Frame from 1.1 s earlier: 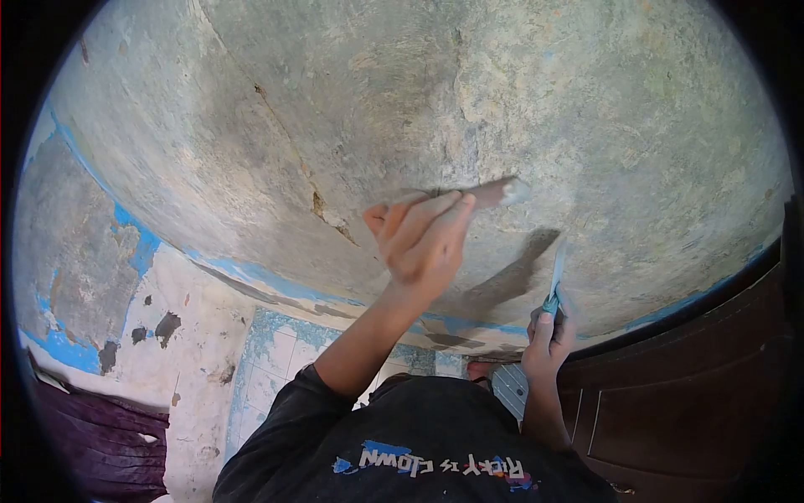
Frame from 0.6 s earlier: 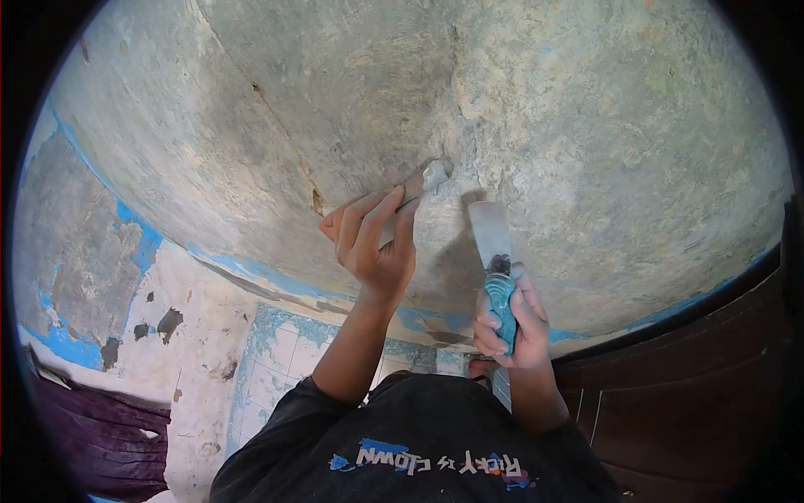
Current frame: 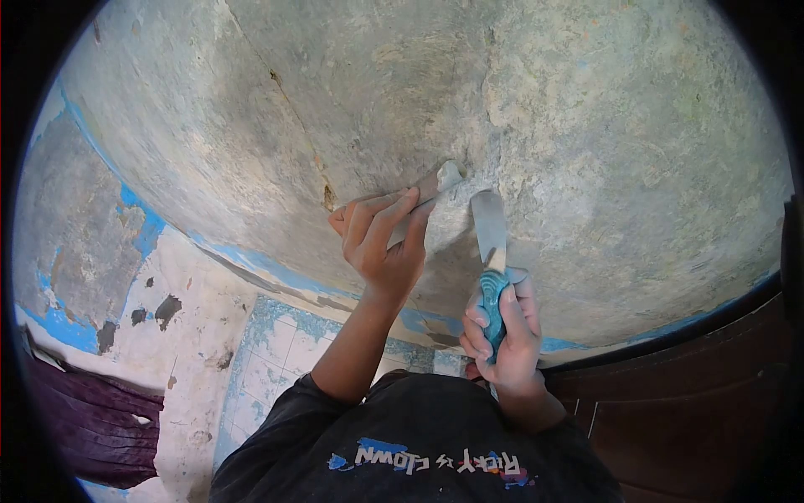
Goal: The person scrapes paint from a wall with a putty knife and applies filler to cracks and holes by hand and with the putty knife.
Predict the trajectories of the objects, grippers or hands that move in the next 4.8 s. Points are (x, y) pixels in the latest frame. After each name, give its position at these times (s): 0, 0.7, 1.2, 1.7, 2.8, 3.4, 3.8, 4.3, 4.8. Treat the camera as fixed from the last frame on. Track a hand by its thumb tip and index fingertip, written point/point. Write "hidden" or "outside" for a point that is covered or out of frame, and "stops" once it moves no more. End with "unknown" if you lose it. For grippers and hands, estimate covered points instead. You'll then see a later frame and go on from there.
putty knife with teal handle: (494, 267) (492, 268) (489, 262) (493, 260) (485, 260) (472, 270) (465, 271) (466, 267) (468, 264)
flat brown scraper blade with filler: (400, 201) (401, 200) (398, 199) (376, 189) (383, 187) (381, 189) stops
left hand: (421, 203)/(415, 196) (422, 204)/(415, 196) (419, 205)/(414, 193) (391, 196)/(382, 186) (399, 197)/(392, 190) stops
right hand: (511, 290)/(496, 273) (511, 287)/(496, 270) (507, 284)/(493, 272) (510, 287)/(498, 269) (498, 289)/(490, 270) (487, 297)/(478, 282) (479, 294)/(470, 280) (481, 291)/(473, 274) (481, 290)/(475, 276)

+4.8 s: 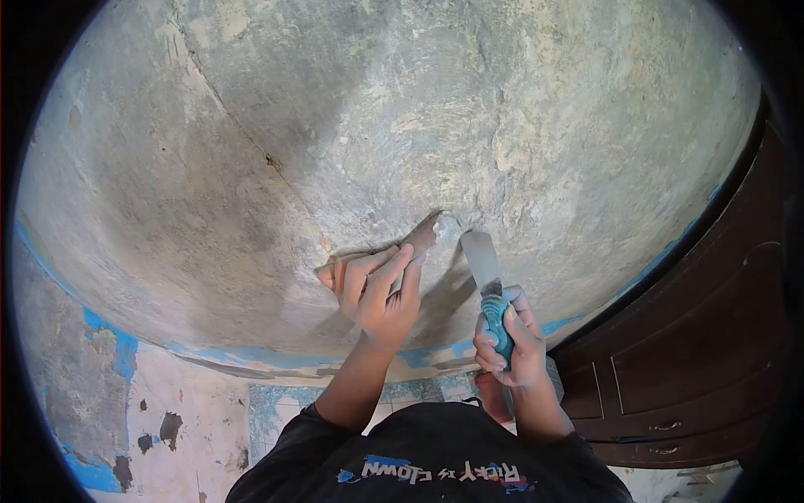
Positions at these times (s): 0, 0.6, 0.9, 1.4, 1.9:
putty knife with teal handle: (491, 292) (509, 305) (537, 306) (583, 298) (582, 308)
flat brown scraper blade with filler: (392, 254) (391, 254) (431, 249) (463, 251) (479, 281)
left hand: (415, 254)/(413, 251) (413, 258)/(411, 251) (450, 251)/(455, 242) (467, 256)/(475, 255) (483, 285)/(493, 276)
right hand: (511, 308)/(501, 299) (526, 315)/(516, 309) (551, 315)/(540, 311) (597, 302)/(586, 304) (593, 309)/(585, 310)

